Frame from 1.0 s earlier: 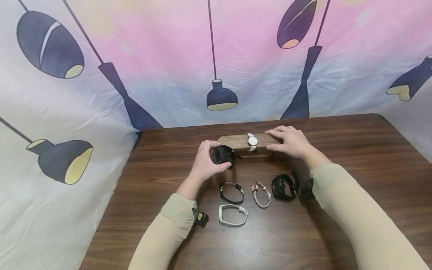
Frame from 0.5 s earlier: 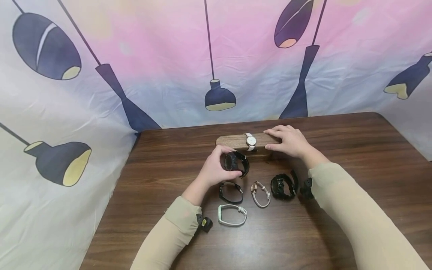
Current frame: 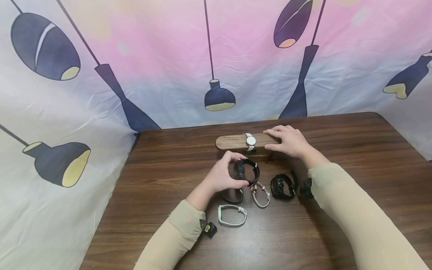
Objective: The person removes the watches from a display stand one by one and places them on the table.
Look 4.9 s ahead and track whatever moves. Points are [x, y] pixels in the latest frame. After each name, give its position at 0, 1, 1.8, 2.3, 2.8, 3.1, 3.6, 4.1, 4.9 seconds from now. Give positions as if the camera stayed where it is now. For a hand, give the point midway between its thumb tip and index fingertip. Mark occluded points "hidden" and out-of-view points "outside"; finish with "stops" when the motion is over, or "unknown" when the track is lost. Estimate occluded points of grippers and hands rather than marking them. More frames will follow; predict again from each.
chunky black sports watch: [246, 173] [262, 195] [263, 211] [264, 215] [267, 219] [268, 220] [269, 222] [267, 215] [265, 212]
left hand: [239, 172] [252, 195] [257, 210] [256, 215] [259, 221] [258, 224] [259, 223] [256, 216] [256, 212]

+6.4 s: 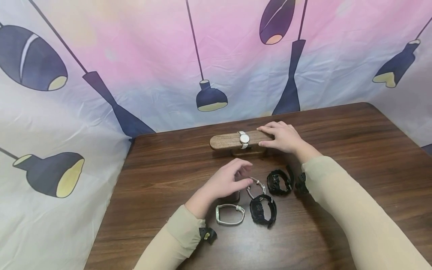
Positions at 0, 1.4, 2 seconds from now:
left hand: [247, 173] [236, 140] unknown

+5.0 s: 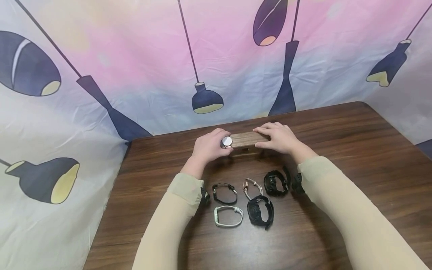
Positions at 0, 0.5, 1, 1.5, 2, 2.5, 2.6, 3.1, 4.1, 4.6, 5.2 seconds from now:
white watch with round white dial: [227, 142] [226, 142] [218, 142] [217, 143] [210, 144] [208, 145] [207, 146] [198, 149] [218, 154] [225, 155] [238, 165]
left hand: [226, 142] [225, 142] [217, 143] [214, 144] [209, 144] [207, 144] [206, 145] [195, 147] [215, 153] [220, 155] [231, 168]

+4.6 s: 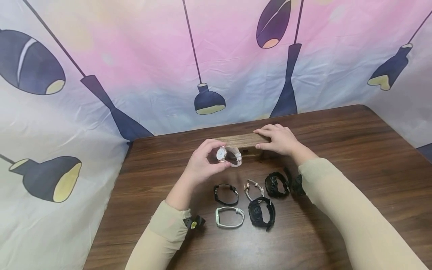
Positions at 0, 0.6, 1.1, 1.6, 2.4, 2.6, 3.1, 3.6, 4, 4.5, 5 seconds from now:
white watch with round white dial: [227, 155] [240, 166] [258, 180] [270, 191] [275, 201] [275, 203] [283, 208] [287, 211] [292, 216] [295, 222] [293, 220]
left hand: [223, 156] [234, 169] [249, 181] [263, 192] [272, 204] [274, 205] [282, 211] [287, 214] [287, 217] [284, 219] [280, 218]

